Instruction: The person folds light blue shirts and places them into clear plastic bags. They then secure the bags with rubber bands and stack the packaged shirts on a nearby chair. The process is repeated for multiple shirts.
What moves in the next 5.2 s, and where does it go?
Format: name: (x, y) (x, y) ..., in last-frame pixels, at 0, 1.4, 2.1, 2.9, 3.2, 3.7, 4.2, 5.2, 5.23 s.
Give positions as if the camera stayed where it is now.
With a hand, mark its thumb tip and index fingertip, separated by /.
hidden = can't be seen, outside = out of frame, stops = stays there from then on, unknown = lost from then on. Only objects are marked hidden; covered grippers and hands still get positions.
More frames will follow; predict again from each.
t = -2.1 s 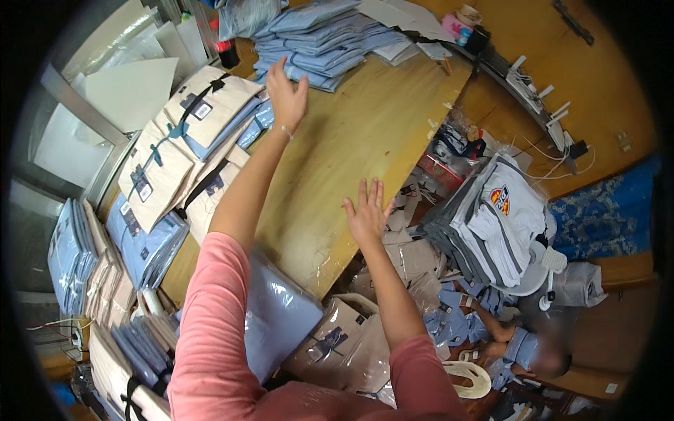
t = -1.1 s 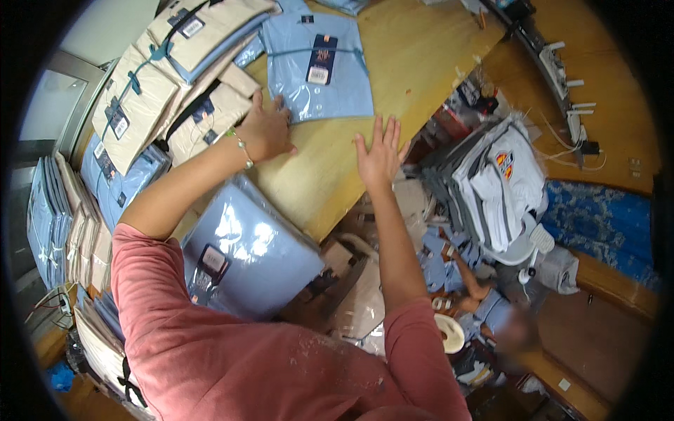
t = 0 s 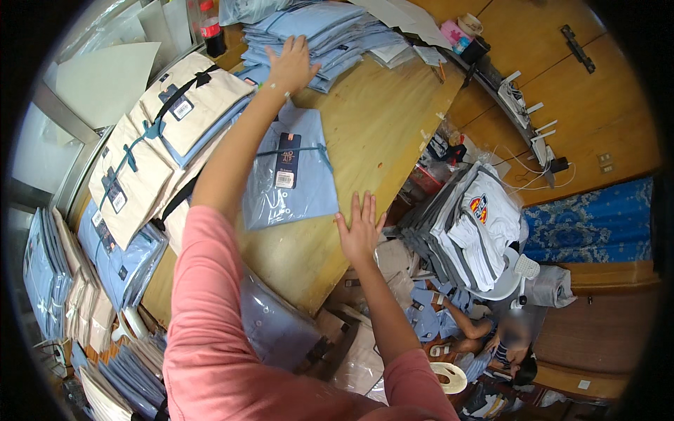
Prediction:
blue shirt bundle with teal bow: (305, 23) (302, 120) (304, 128) (284, 166) stops
thick blue shirt bundle with teal tie: hidden hidden hidden (305, 35) (305, 35) (300, 38) (282, 59) (309, 86) (313, 101)
left hand: (317, 65)/(304, 41) (273, 108)/(263, 117) (288, 113)/(275, 108) (303, 101)/(303, 64) (335, 66)/(334, 48) (319, 78)/(304, 60) (269, 59)/(245, 70) (299, 75)/(261, 66) (310, 81)/(265, 71)

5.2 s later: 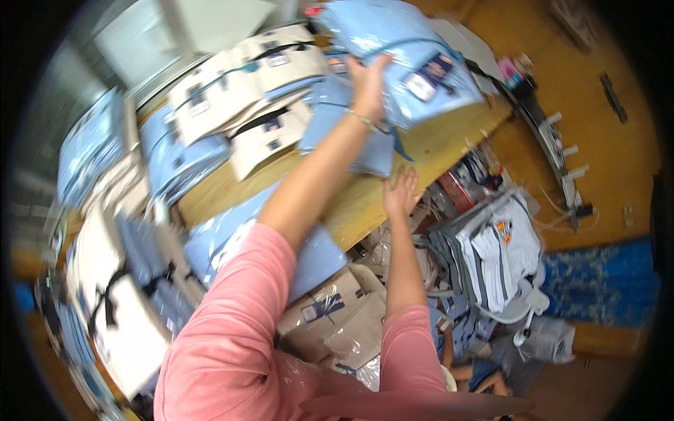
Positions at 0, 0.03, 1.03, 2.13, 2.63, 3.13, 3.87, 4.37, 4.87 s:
thick blue shirt bundle with teal tie: (400, 58) (403, 62) hidden (113, 326) (135, 347) (143, 345) (136, 331) (138, 326) (138, 324)
bagged light blue shirt: hidden hidden hidden hidden (125, 358) (132, 361) (130, 337) (76, 357) (47, 338)
right hand: (384, 179)/(405, 165) (384, 178)/(405, 165) outside (140, 324)/(128, 313) (139, 351)/(128, 342) (146, 349)/(132, 346) (140, 311)/(133, 297) (149, 307)/(146, 294) (143, 310)/(141, 298)

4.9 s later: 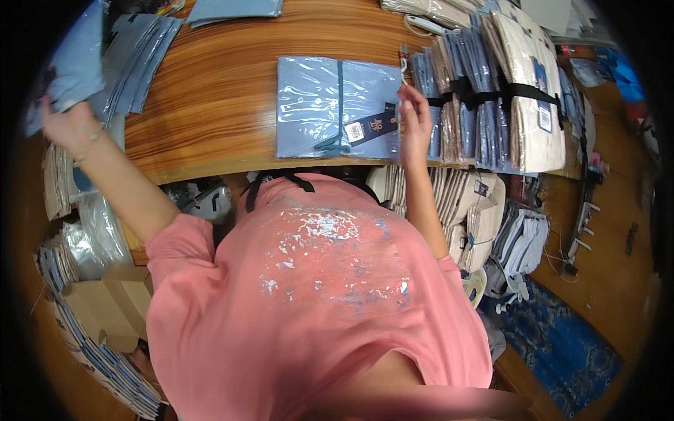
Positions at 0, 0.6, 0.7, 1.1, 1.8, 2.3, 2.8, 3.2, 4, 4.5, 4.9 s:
thick blue shirt bundle with teal tie: (339, 107) (334, 125) (332, 120) (409, 23) (575, 191) (556, 112) stops
bagged light blue shirt: (72, 63) (200, 61) stops
blue shirt bundle with orange-stickered tag: hidden hidden hidden hidden hidden hidden hidden (580, 111) (580, 111) (572, 98) (574, 106)
right hand: (407, 101)/(406, 89) (383, 142)/(387, 134) (383, 152)/(396, 130) (438, 250)/(506, 151) (573, 243)/(575, 226) (536, 229)/(532, 218) (528, 257)/(530, 252) (506, 260)/(507, 256) (491, 216)/(482, 222) (486, 221)/(482, 222) (487, 224)/(483, 224)

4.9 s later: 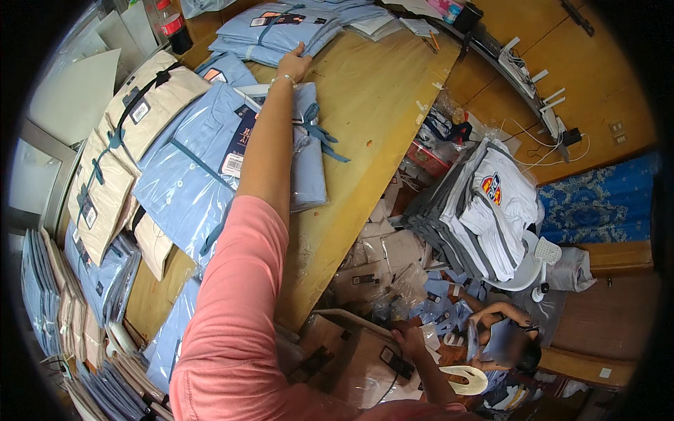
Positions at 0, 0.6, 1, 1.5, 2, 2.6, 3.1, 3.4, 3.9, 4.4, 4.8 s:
blue shirt bundle with orange-stickered tag: (276, 29) (319, 45) (356, 72) (360, 79) (360, 79) (360, 79) (360, 79) (360, 79) (360, 79) (360, 79) hidden
blue shirt bundle with white-label tag: (247, 53) (247, 53) (247, 53) (269, 41) (265, 41) (264, 45) outside hidden hidden hidden hidden
white fabric ribbon: hidden hidden (259, 40) (259, 40) (259, 39) hidden hidden hidden hidden hidden outside
left hand: (310, 57)/(300, 42) (359, 81)/(357, 74) (317, 81)/(313, 84) (276, 44)/(269, 56) (275, 42)/(280, 48) (265, 42)/(270, 44) outside outside unknown
right hand: (391, 332)/(393, 326) (393, 328)/(395, 324) (393, 327)/(394, 323) (391, 330)/(394, 325) (391, 333)/(394, 326) (393, 332)/(395, 326) (392, 329)/(395, 323) (390, 317)/(391, 312) (434, 307)/(429, 304) outside outside

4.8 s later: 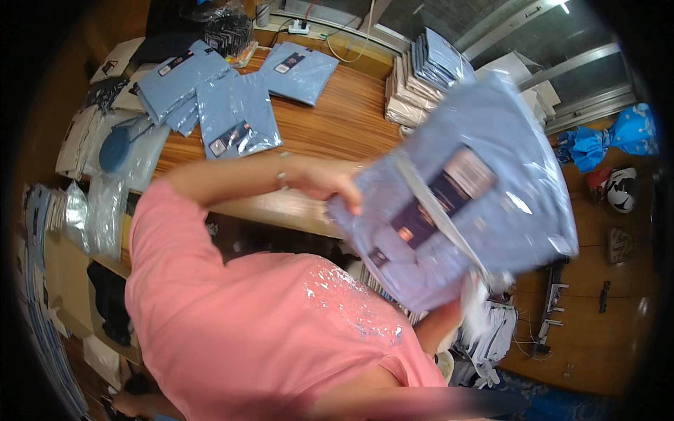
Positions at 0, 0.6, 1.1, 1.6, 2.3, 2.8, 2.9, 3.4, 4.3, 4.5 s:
bagged light blue shirt: (238, 116) (238, 112) (218, 114) (215, 68) (228, 94) (228, 94) (228, 94) (220, 109) (173, 77) (174, 79)
blue shirt bundle with white-label tag: (458, 195) (326, 169) (316, 169) (316, 168) (297, 170) stops
white fabric ribbon: (434, 210) (324, 161) (324, 161) (324, 161) (317, 169) (332, 174) (333, 175) (306, 172) (320, 184) (323, 189)
left hand: (354, 217)/(386, 198) (236, 140)/(218, 117) (192, 125)/(179, 115) (209, 84)/(181, 88) (295, 164)/(301, 156) (322, 174)/(321, 172) (323, 172)/(322, 171) (213, 87)/(208, 74) (200, 65)/(190, 54) (207, 83)/(192, 67)
right hand: (473, 267)/(475, 255) (358, 180)/(351, 180) (349, 177)/(343, 174) (343, 177)/(341, 171) (336, 178)/(338, 176) (374, 172)/(378, 171) (355, 177)/(362, 175) (338, 185)/(337, 189) (355, 187)/(352, 187) (355, 189)/(354, 191)

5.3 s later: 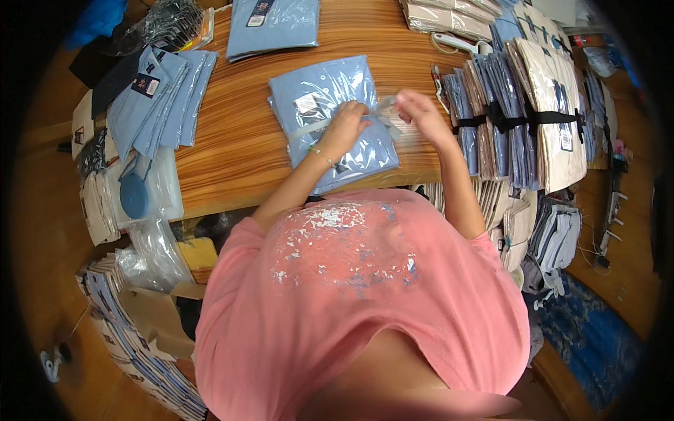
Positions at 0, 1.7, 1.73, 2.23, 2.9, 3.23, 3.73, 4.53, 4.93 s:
blue shirt bundle with white-label tag: (332, 122) (385, 121) (391, 122) (436, 113) (443, 107) (435, 110) (414, 109) stops
white fabric ribbon: (374, 112) (248, 162) stops
bagged light blue shirt: hidden (307, 138) (308, 138) (243, 126) (220, 136) (224, 136) (219, 129) (307, 95) (325, 134)
left hand: (372, 121)/(369, 113) (290, 117)/(276, 110) (294, 119)/(275, 109) (212, 128)/(192, 123) (220, 111)/(189, 105) (196, 126)/(171, 129) (175, 127)/(168, 119) (229, 44)/(240, 35) (283, 118)/(273, 107)
right hand: (401, 94)/(399, 108) (423, 117)/(418, 105) (426, 118)/(421, 104) (468, 110)/(462, 83) (470, 99)/(468, 76) (462, 104)/(464, 84) (343, 114)/(345, 83) (361, 35)/(360, 23) (426, 150)/(423, 144)

